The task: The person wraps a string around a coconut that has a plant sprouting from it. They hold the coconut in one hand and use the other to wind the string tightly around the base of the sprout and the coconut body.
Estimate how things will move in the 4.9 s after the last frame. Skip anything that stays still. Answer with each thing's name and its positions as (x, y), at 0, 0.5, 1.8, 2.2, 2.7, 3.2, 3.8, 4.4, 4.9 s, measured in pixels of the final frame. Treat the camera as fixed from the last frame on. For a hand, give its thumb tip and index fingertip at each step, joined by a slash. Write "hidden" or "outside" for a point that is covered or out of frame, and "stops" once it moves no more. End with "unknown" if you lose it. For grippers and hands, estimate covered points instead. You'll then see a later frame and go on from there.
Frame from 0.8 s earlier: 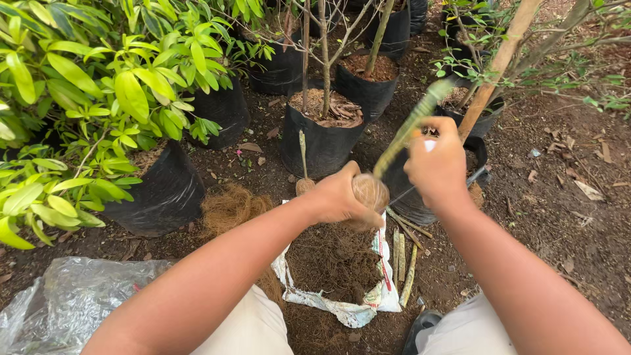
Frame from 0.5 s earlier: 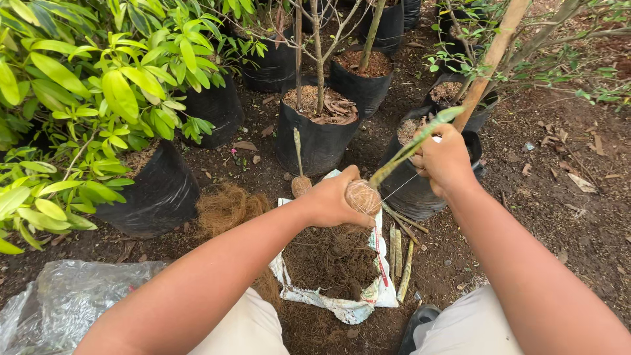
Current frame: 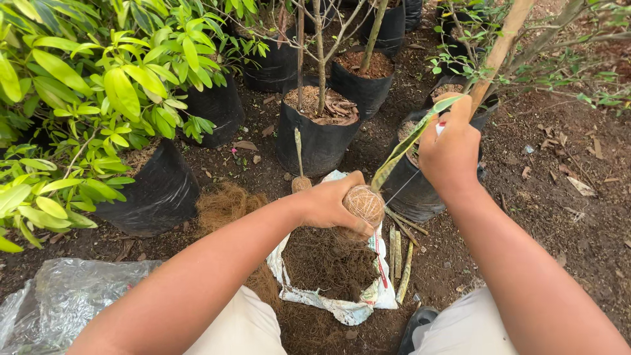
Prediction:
coconut fiber ball with sprouting leaf: (364, 206) (381, 203) (316, 138) (326, 142) (336, 153) (327, 153) (346, 181) (349, 178) (349, 166)
spool of white string: (440, 128) hidden (349, 196) (343, 206) (383, 171) (365, 195) (388, 160) (395, 162) (401, 164)
left hand: (368, 236)/(364, 197) (385, 233)/(387, 189) (288, 113)/(314, 122) (321, 128)/(330, 132) (342, 142)/(328, 142) (315, 126)/(328, 142) (359, 168)/(341, 159) (360, 168)/(355, 153) (359, 173)/(352, 146)
right hand: (433, 117)/(444, 103) (392, 131)/(399, 123) (328, 198)/(323, 184) (321, 212)/(319, 188) (360, 166)/(362, 146) (339, 196)/(339, 173) (363, 150)/(369, 140) (376, 142)/(380, 133) (392, 133)/(392, 127)

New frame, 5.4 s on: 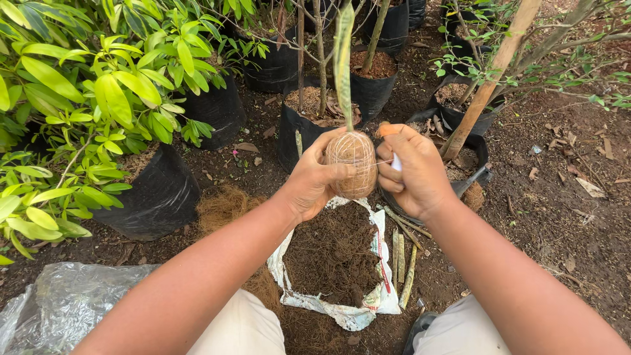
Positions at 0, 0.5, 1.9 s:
coconut fiber ball with sprouting leaf: (351, 164) (348, 166) (316, 162)
spool of white string: (396, 162) hidden (371, 158)
left hand: (350, 168)/(349, 131) (357, 150)/(355, 140) (328, 164)/(328, 133)
right hand: (388, 132)/(384, 131) (375, 133)/(377, 136) (364, 134)/(356, 130)

